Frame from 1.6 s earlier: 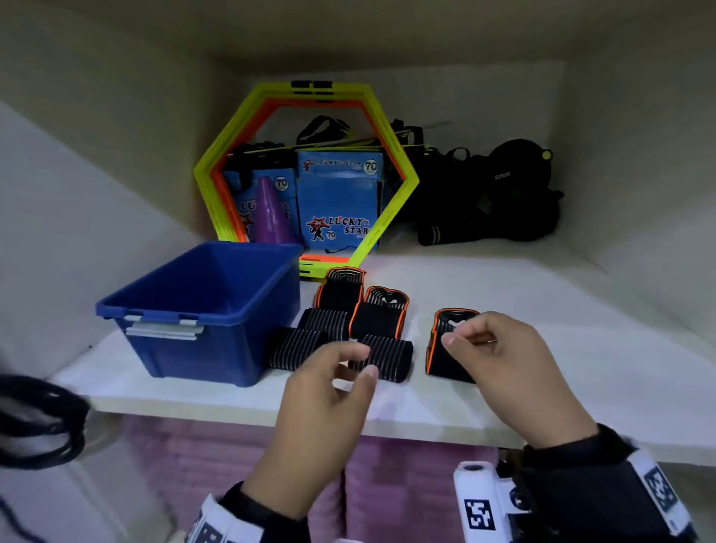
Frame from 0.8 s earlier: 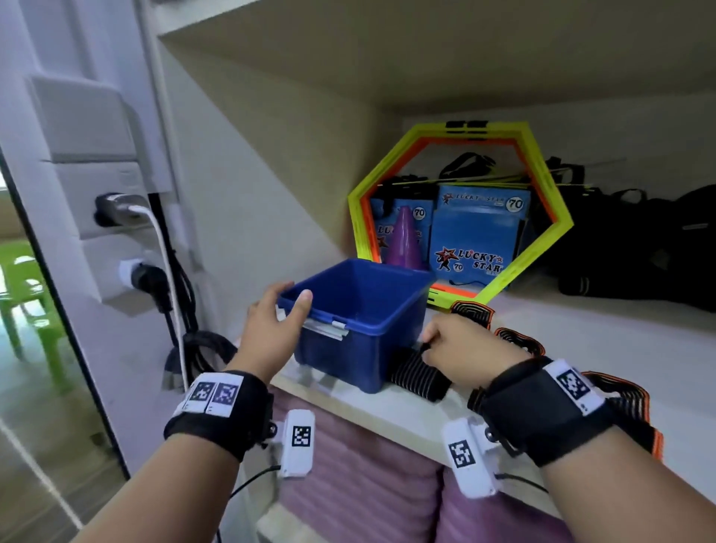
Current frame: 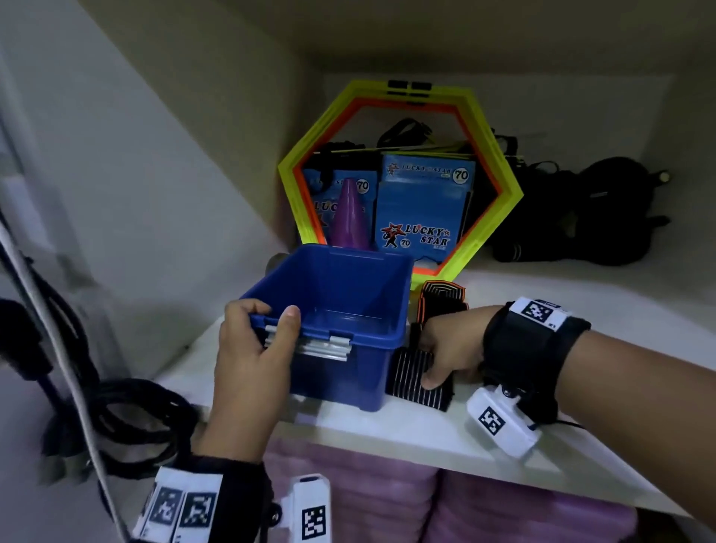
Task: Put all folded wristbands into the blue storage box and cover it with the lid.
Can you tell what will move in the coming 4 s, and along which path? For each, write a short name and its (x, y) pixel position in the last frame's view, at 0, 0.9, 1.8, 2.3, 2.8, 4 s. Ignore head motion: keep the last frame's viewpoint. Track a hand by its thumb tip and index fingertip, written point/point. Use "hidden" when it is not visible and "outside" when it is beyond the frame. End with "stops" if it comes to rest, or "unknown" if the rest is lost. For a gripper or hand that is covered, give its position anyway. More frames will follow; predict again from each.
blue storage box: (336, 322) (336, 322) hidden hidden (321, 322) (342, 325)
black wristband with white stripes: (421, 376) (465, 275) hidden hidden (312, 344) (312, 344)
black wristband with white stripes: (441, 344) (441, 344) hidden hidden hidden (427, 352)
right hand: (423, 386)/(433, 372) (463, 290)/(452, 283) unknown

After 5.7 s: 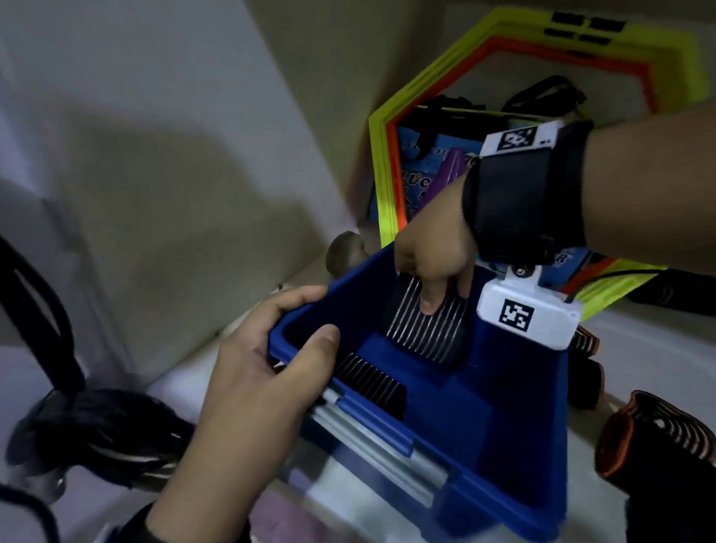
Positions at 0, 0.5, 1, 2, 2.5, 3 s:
blue storage box: (436, 403) (418, 382) (422, 397) (402, 377) (405, 377) (408, 380)
black wristband with white stripes: (427, 320) (411, 338) (396, 355) stops
black wristband with white stripes: (671, 517) (671, 517) (671, 517) outside outside (706, 527)
left hand: (332, 331)/(339, 303) (331, 343)/(335, 298) (329, 340)/(334, 300) (307, 314)/(336, 297) (315, 319)/(336, 297) (313, 317)/(329, 288)

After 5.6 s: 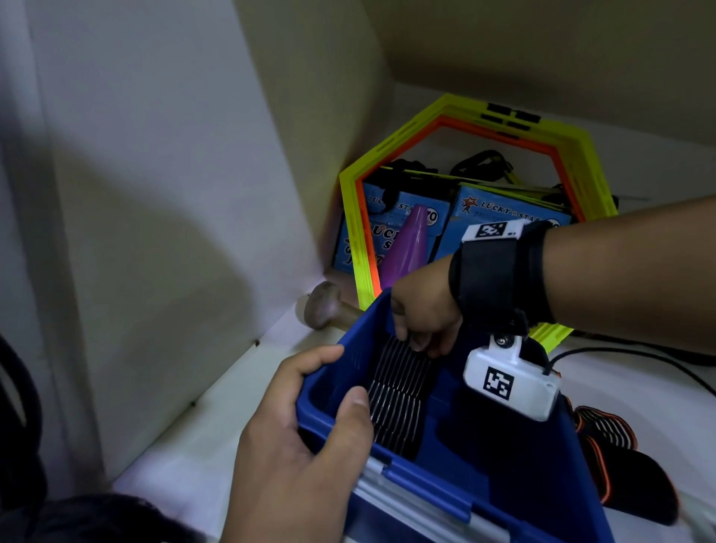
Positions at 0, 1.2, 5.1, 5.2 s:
blue storage box: (453, 442) (426, 440) (457, 458) (444, 449)
black wristband with orange edges: hidden (666, 488) (470, 487) (470, 487)
left hand: (367, 396)/(353, 354) (334, 384)/(331, 348) (348, 394)/(354, 366) (343, 389)/(350, 365)
right hand: (426, 341)/(420, 339) (633, 480)/(590, 420) (442, 377)/(427, 364) (474, 353)/(452, 340)

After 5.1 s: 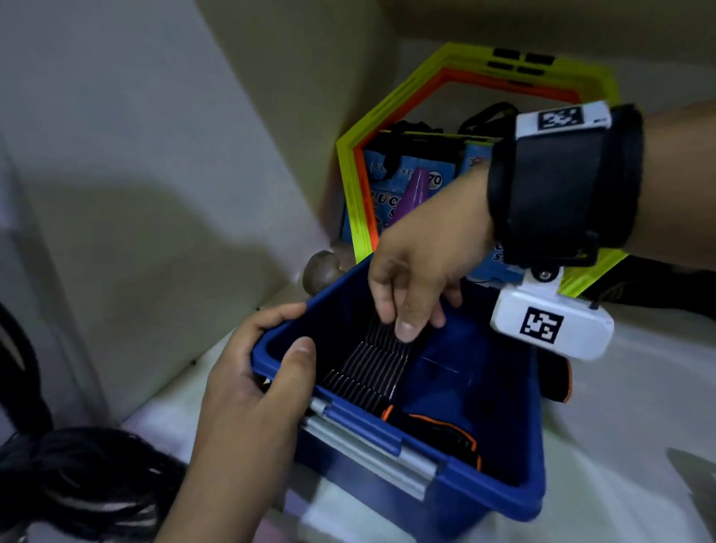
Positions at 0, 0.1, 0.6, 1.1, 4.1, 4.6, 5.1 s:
blue storage box: (408, 403) (401, 396) (402, 391) (398, 385) (390, 389) (406, 399) (411, 393)
black wristband with orange edges: (555, 377) (555, 377) (555, 377) (551, 371) hidden hidden (446, 396)
left hand: (306, 345)/(311, 318) (305, 341)/(310, 319) (294, 335)/(307, 308) (284, 336)/(308, 307) (308, 350)/(307, 312) (305, 348)/(312, 313) (332, 318)/(337, 303)
right hand: (410, 332)/(402, 321) (439, 307)/(426, 297) (557, 330)/(542, 309) (537, 388)/(535, 357) unknown

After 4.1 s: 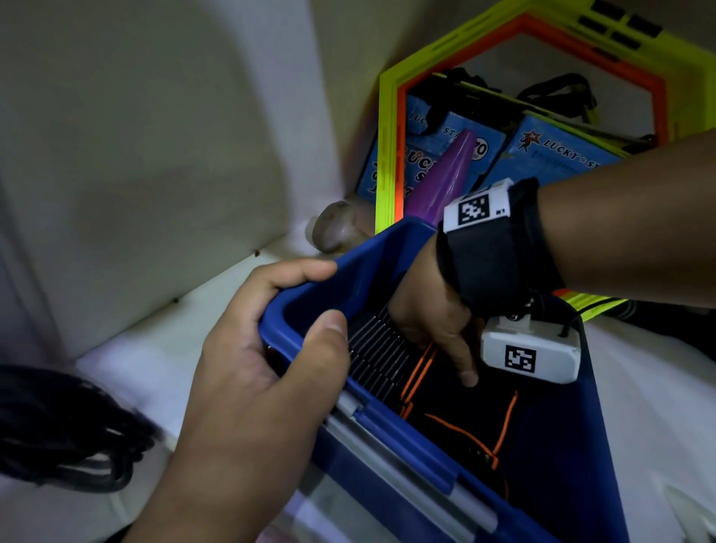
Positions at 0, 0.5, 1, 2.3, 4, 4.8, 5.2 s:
blue storage box: (447, 403) (503, 466) (563, 483) (342, 323) (475, 445) (459, 440) (503, 455)
black wristband with orange edges: outside outside outside outside hidden hidden (479, 330)
left hand: (342, 329)/(346, 277) (334, 323)/(350, 279) (368, 288)/(376, 270) (244, 223)/(274, 196) (337, 267)/(382, 261) (330, 269)/(384, 254) (343, 271)/(392, 259)

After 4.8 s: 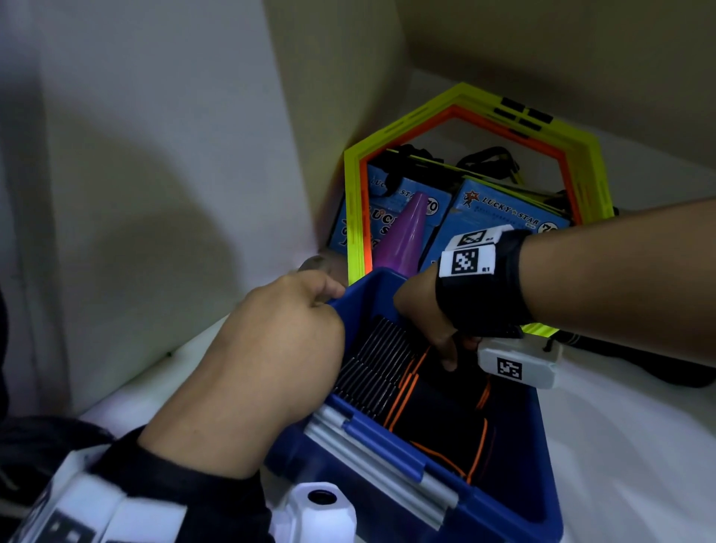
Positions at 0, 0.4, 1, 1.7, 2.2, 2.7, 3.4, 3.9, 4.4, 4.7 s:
blue storage box: (420, 420) (448, 424) (466, 440) outside outside outside outside outside outside outside
left hand: (316, 313)/(358, 298) (327, 313)/(365, 302) (321, 297)/(333, 308) (445, 471)/(429, 447) (555, 414)/(583, 397) unknown

